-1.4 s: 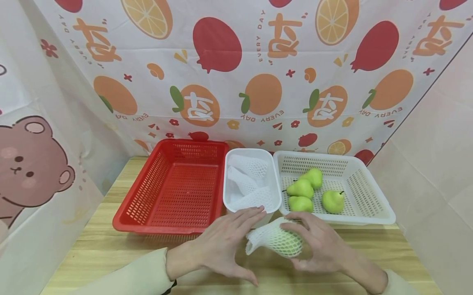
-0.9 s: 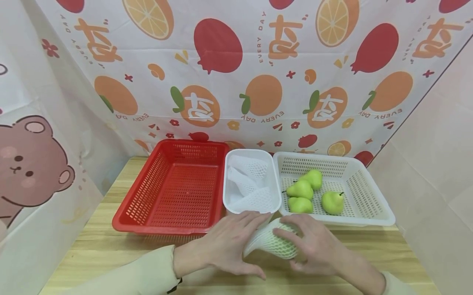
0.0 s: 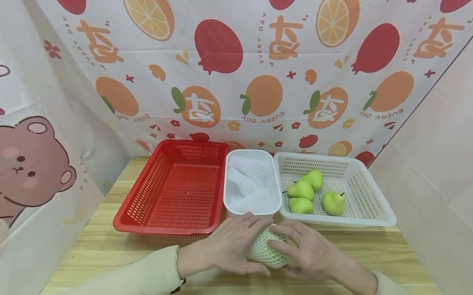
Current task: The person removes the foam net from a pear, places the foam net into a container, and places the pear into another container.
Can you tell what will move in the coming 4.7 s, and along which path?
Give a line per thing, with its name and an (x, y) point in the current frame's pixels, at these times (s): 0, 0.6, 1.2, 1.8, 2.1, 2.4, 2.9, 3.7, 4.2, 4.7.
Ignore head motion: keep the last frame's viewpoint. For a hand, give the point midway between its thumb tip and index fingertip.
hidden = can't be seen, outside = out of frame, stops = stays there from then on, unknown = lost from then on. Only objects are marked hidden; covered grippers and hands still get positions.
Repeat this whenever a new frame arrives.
green pear: (271, 247) (265, 248) (265, 245) (272, 245) (273, 244) (274, 243) (282, 239) (312, 228) (318, 231) (318, 235)
white foam net: (266, 247) (263, 248) (259, 245) (264, 244) (267, 243) (267, 242) (268, 238) (259, 228) (263, 207) (265, 185)
left hand: (259, 249) (256, 249) (254, 245) (257, 242) (258, 242) (258, 240) (256, 237) (245, 229) (247, 208) (251, 187)
right hand: (260, 256) (259, 258) (268, 247) (264, 247) (265, 248) (266, 247) (273, 242) (303, 231) (308, 233) (309, 237)

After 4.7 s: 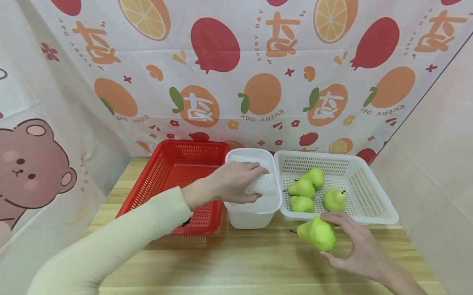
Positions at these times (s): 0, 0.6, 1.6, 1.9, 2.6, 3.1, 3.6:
green pear: (319, 234) (318, 236) (323, 218) (324, 208) (311, 192) (300, 190) (296, 189)
white foam net: (264, 184) (257, 173) stops
left hand: (251, 186) (248, 174) (237, 179) (233, 190) (228, 211) (225, 221) (223, 224)
right hand: (309, 236) (308, 237) (315, 222) (315, 211) (301, 195) (289, 191) (284, 191)

